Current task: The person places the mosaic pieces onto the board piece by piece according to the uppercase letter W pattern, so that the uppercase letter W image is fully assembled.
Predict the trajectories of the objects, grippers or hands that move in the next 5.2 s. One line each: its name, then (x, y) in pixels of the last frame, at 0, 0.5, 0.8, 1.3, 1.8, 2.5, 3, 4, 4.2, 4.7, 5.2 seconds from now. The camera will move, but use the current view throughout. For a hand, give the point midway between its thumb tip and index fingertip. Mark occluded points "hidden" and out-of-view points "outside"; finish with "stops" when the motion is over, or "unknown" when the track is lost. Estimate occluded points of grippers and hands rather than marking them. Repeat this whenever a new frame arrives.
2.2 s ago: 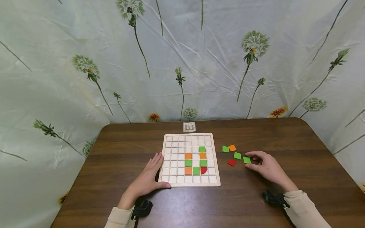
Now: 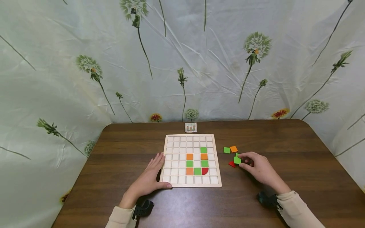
green square mosaic tile: (237, 161) (226, 163) (219, 164) (211, 166) (201, 167) (189, 169) (184, 170) stops
right hand: (238, 163) (226, 165) (219, 165) (210, 168) (201, 169) (189, 171) (184, 172) (181, 172) (181, 172) (191, 169) (208, 167)

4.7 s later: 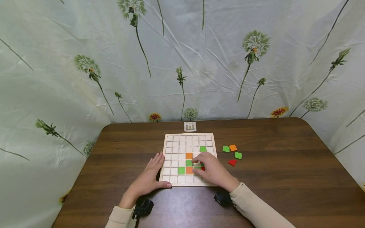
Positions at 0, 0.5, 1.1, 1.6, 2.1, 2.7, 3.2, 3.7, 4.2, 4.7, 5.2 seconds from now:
red quarter-circle mosaic tile: (233, 163) (233, 163) (233, 163) (233, 163) (232, 162) (230, 163) (224, 163) (215, 163) (202, 165) (192, 168) (185, 169)
right hand: (191, 168) (207, 166) (223, 165) (229, 164) (231, 165) (229, 165) (223, 165) (213, 165) (201, 167) (190, 168) (182, 170)

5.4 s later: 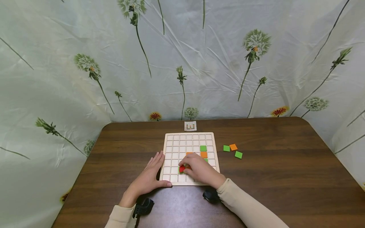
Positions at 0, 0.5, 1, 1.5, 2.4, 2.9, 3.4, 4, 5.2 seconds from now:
red quarter-circle mosaic tile: (182, 169) (175, 170) stops
right hand: (180, 169) (173, 170) (170, 171) (170, 173) (171, 171) (173, 171) (173, 171) (185, 163) (235, 156)

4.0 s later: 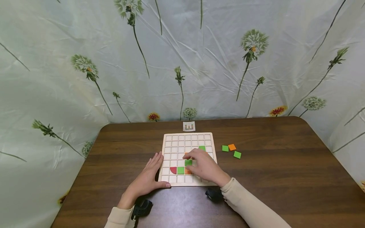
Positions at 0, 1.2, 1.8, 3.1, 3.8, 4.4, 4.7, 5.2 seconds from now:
green square mosaic tile: (237, 155) (237, 155) (237, 155) (237, 154) (226, 153) (211, 155) (202, 157) (190, 159)
right hand: (183, 164) (234, 156) (236, 156) (236, 156) (226, 154) (209, 157) (201, 159) (189, 161)

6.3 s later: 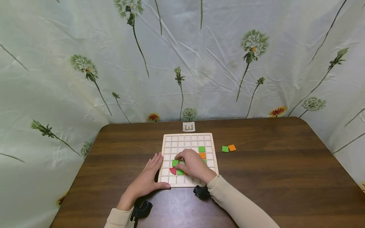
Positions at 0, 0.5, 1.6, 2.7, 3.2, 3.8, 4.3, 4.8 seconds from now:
right hand: (173, 164) (170, 165) (181, 161) (218, 151) (228, 148) (232, 148) stops

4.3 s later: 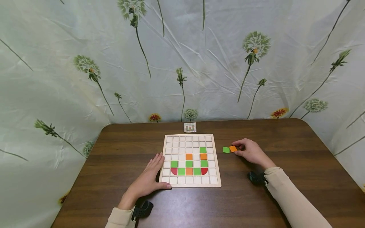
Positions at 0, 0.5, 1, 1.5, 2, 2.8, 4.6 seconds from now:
orange square mosaic tile: (233, 149) (233, 149) (230, 148) (223, 150) (214, 153) (197, 155) (175, 157)
right hand: (233, 150) (234, 150) (230, 150) (223, 152) (213, 154) (195, 157) (173, 158)

